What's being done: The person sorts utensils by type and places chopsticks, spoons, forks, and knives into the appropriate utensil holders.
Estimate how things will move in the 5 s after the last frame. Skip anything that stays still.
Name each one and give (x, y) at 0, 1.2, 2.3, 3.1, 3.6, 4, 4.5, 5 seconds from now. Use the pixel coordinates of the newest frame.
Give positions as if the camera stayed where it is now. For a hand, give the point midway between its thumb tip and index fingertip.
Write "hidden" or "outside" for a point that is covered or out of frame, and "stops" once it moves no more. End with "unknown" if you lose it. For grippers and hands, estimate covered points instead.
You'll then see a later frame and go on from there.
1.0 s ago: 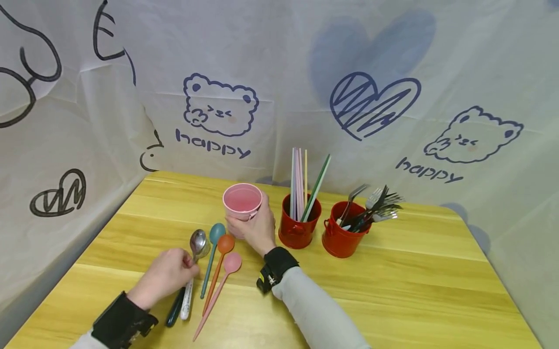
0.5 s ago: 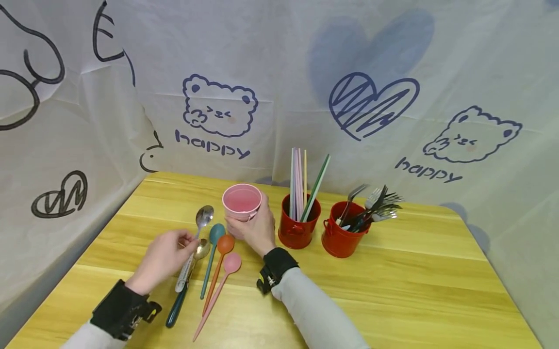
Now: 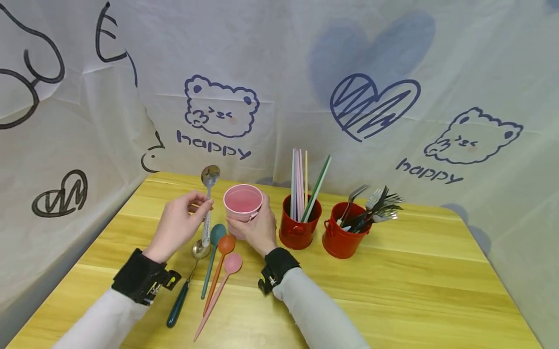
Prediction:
silver spoon with white handle: (209, 206) (252, 205) stops
gold spoon with dark green handle: (188, 281) (188, 281) (188, 281) (188, 279) (188, 280) (186, 280) (188, 273) (188, 263)
left hand: (213, 201) (243, 185) (200, 245) (198, 268) (198, 268) (198, 269) (199, 261) (200, 251)

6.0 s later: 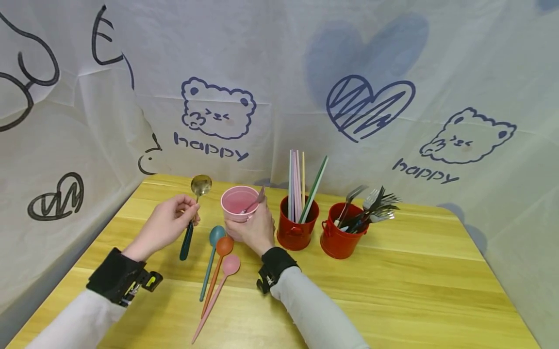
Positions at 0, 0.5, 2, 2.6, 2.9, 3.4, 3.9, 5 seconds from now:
gold spoon with dark green handle: (193, 215) (211, 181) (245, 197) stops
left hand: (202, 206) (217, 174) (215, 210) (206, 256) (209, 259) (218, 262) stops

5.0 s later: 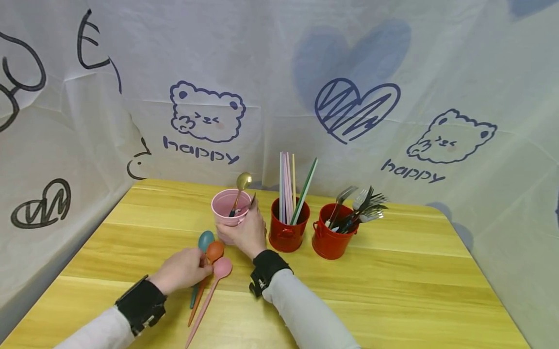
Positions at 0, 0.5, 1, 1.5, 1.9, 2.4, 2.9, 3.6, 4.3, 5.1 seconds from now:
orange plastic spoon: (203, 282) (195, 280) (191, 257) (195, 233) (206, 207) (219, 182) (233, 197) stops
left hand: (209, 267) (201, 263) (199, 242) (201, 219) (210, 195) (222, 172) (232, 176) (214, 201) (208, 227) (205, 252)

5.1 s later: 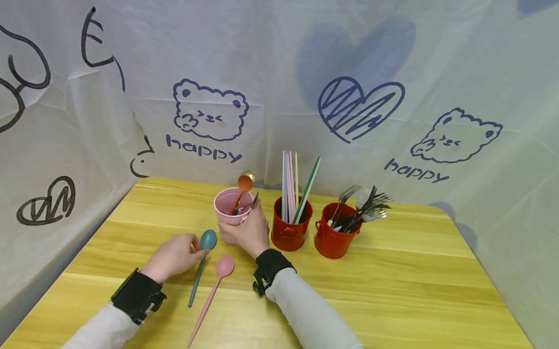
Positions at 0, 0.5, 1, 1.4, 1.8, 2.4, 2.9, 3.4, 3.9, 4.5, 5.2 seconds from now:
teal plastic spoon: (200, 268) (200, 267) (202, 268) (202, 268) (201, 268) (198, 260) (194, 246) (194, 221) (207, 182) (224, 168) (231, 194)
left hand: (207, 250) (207, 257) (207, 257) (208, 258) (207, 258) (205, 249) (201, 235) (199, 210) (210, 176) (226, 163) (229, 187)

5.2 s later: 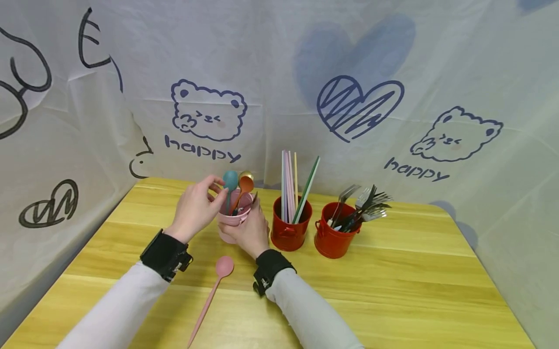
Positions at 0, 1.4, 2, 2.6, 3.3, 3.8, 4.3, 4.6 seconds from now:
pink plastic spoon: (209, 301) (209, 301) (209, 301) (209, 300) (202, 296) (190, 282) (191, 255) (193, 233)
left hand: (228, 187) (204, 242) (211, 275) (213, 285) (210, 280) (201, 265) (202, 239) (203, 218)

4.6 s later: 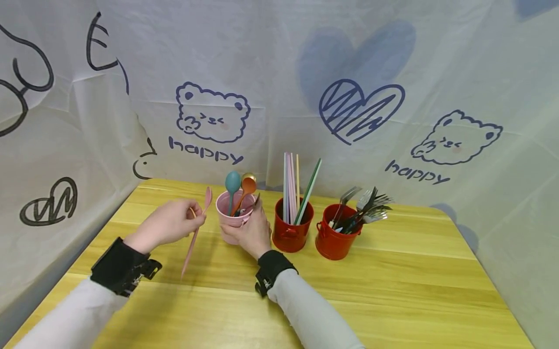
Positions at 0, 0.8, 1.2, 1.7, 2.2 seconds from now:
pink plastic spoon: (197, 233) (220, 172) (224, 175) (232, 182) hidden
left hand: (206, 218) (221, 163) (226, 164) (234, 173) (224, 187)

